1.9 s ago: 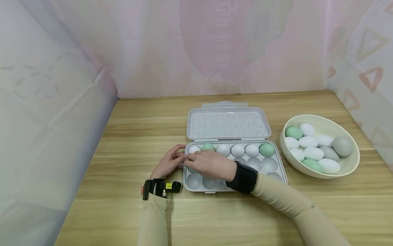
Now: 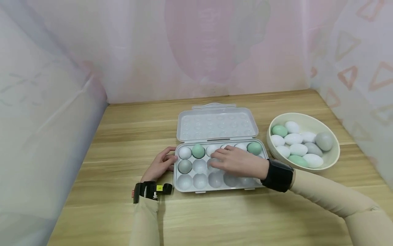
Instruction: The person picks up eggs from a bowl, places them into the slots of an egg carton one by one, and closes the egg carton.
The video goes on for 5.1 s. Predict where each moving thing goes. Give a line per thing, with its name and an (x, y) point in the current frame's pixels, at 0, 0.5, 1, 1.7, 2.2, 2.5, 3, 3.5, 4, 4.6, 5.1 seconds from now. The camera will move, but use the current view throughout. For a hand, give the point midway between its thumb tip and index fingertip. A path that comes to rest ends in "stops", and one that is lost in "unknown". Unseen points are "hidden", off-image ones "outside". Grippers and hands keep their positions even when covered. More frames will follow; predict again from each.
white egg: (298, 149) (298, 149) (298, 149) (298, 149) (298, 149) (297, 149) (297, 149) (298, 149) (303, 148) (295, 146) (286, 146)
right hand: (213, 163) (232, 155) (252, 146) (280, 143) (291, 146) (291, 148) (291, 149) (294, 149) (297, 148) (290, 147) (280, 144)

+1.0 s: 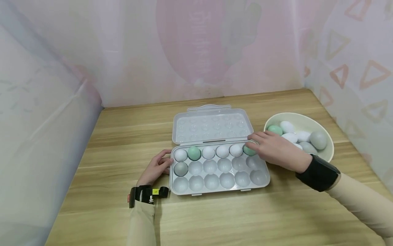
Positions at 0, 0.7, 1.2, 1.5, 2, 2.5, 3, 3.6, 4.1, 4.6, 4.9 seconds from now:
white egg: (297, 147) (297, 147) (297, 147) (292, 148) (292, 149) (293, 149) (297, 147) (289, 146) (280, 146) (264, 148) (254, 150)
right hand: (248, 147) (275, 143) (286, 146) (286, 148) (286, 148) (289, 149) (292, 148) (284, 147) (275, 144) (260, 148) (251, 150)

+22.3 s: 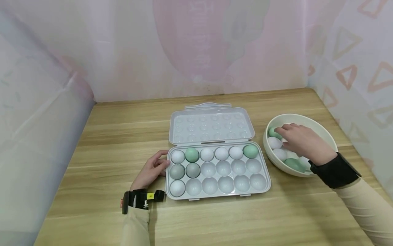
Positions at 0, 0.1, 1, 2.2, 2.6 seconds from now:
right hand: (274, 139) (276, 140) (282, 144) stops

